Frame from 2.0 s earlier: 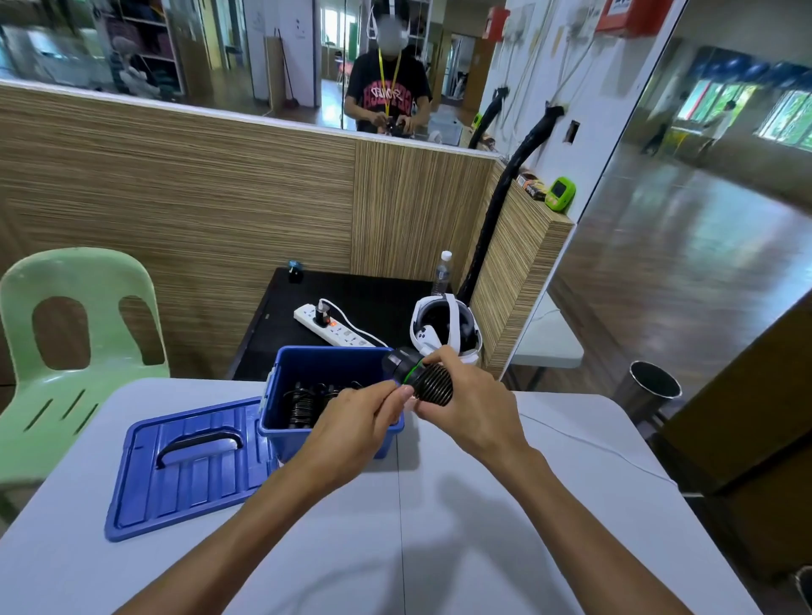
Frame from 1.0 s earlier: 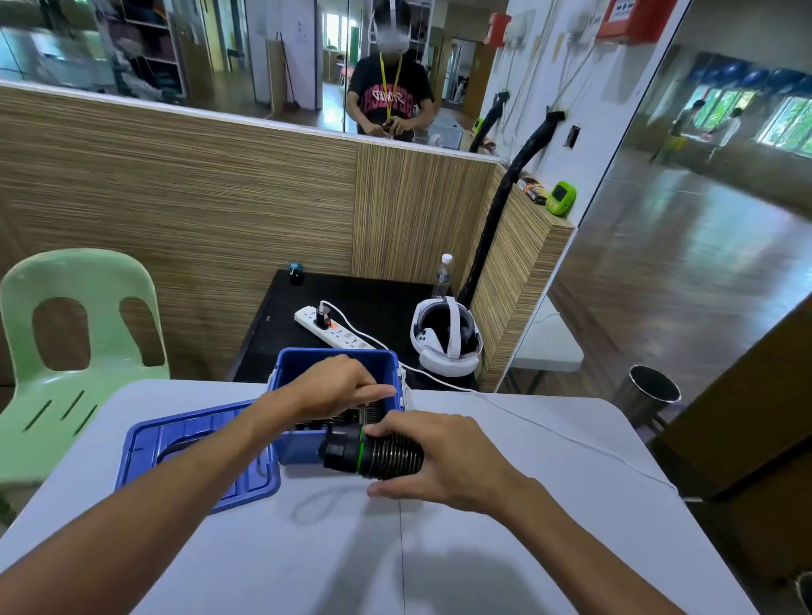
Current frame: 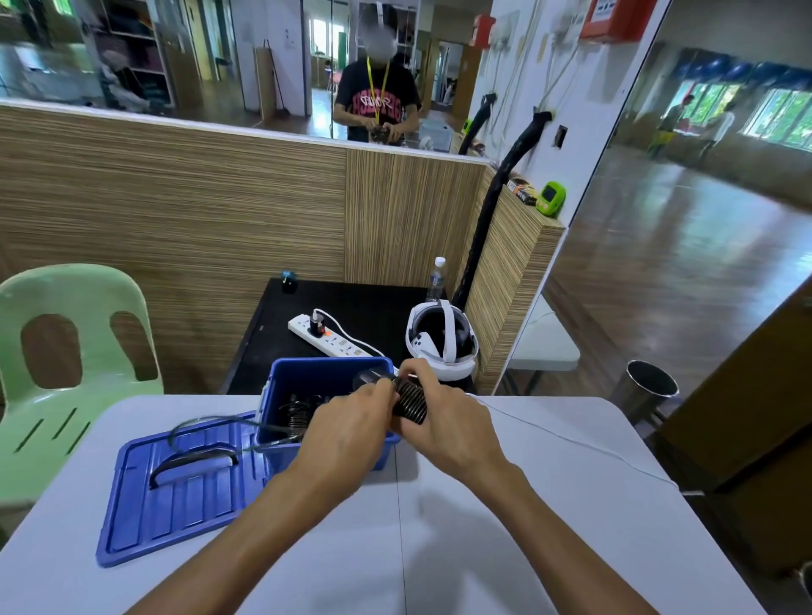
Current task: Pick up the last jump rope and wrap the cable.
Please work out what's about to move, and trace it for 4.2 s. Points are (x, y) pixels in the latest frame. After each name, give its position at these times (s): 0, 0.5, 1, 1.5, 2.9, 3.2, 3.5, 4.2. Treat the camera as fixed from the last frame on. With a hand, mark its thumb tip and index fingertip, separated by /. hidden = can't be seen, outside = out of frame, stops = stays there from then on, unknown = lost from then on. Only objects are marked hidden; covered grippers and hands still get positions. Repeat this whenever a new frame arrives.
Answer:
black jump rope with green-ringed handles: (401, 396) (408, 384) (405, 365) (379, 388) (371, 445) (365, 451) (368, 454) (357, 452)
left hand: (387, 399)/(384, 399) (373, 411)/(365, 441) (378, 354)/(366, 391) (352, 407)/(332, 442) (351, 421)/(355, 419) (347, 431)/(357, 419) (337, 444)/(362, 421) (343, 404)/(355, 403)
right hand: (386, 410)/(403, 375) (392, 400)/(416, 368) (389, 374)/(397, 323) (369, 409)/(374, 362) (358, 465)/(362, 418) (352, 470)/(355, 417) (356, 481)/(359, 427) (346, 475)/(347, 415)

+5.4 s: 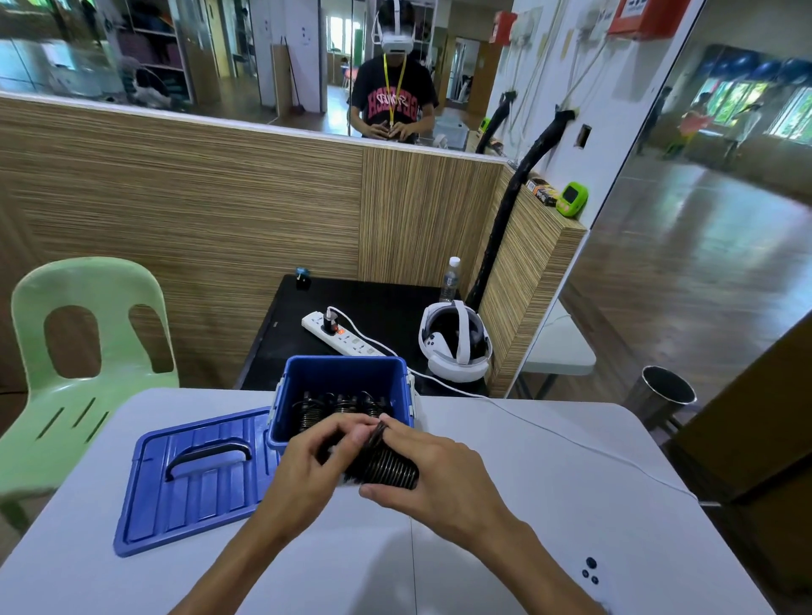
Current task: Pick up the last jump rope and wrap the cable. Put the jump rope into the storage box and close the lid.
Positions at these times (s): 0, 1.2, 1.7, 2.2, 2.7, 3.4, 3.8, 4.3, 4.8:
black jump rope with green-ringed handles: (376, 463) (393, 459) (396, 430) (396, 421) (372, 435) (346, 400) (346, 410) stops
blue plastic lid with black handle: (203, 477) (203, 477) (203, 477) (203, 477) (203, 477) (203, 477) (208, 467) (208, 467) (179, 460)
left hand: (374, 438)/(379, 434) (380, 446)/(380, 451) (393, 437)/(383, 450) (392, 431)/(395, 440) (372, 401)/(354, 400) (260, 389)/(265, 386) (224, 442)/(214, 457) (180, 475)/(180, 468) (138, 454)/(143, 465)
right hand: (360, 492)/(365, 430) (375, 484)/(383, 414) (381, 448)/(400, 393) (380, 436)/(410, 384) (353, 447)/(399, 393) (319, 407)/(341, 372) (307, 404)/(338, 368) (218, 464)/(207, 423) (199, 449)/(197, 412)

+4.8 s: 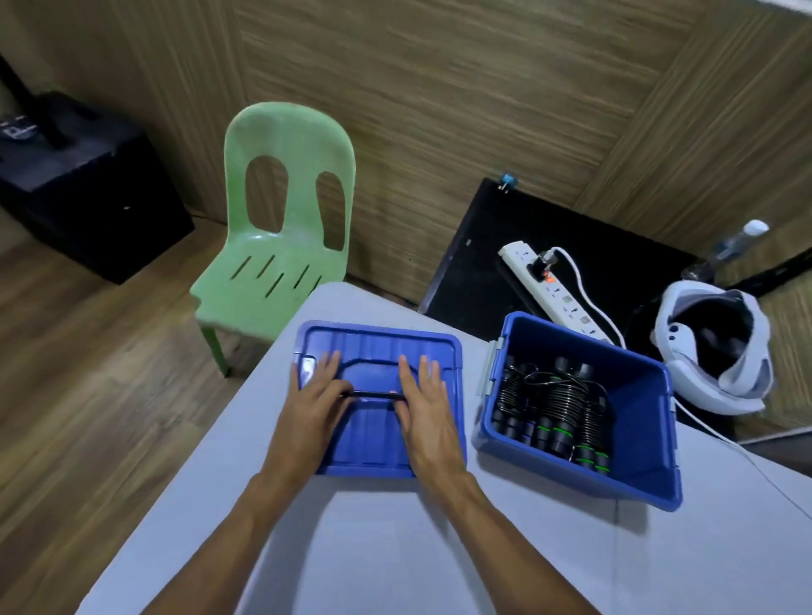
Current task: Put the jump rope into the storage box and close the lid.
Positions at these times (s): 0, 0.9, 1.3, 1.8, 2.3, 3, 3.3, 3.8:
blue plastic lid with black handle: (377, 399) (617, 419) (587, 405) stops
left hand: (349, 389)/(345, 395) (603, 390)/(576, 332) (574, 380)/(536, 336) (552, 381)/(471, 343) (539, 373)/(517, 348) (618, 417)/(589, 344) (597, 418)/(587, 360) (603, 411)/(587, 355)
right hand: (398, 394)/(403, 350) (639, 407)/(697, 378) (604, 393)/(639, 359) (600, 395)/(639, 361) (596, 395)/(633, 362) (633, 412)/(711, 406) (636, 417)/(673, 404) (638, 413)/(657, 392)

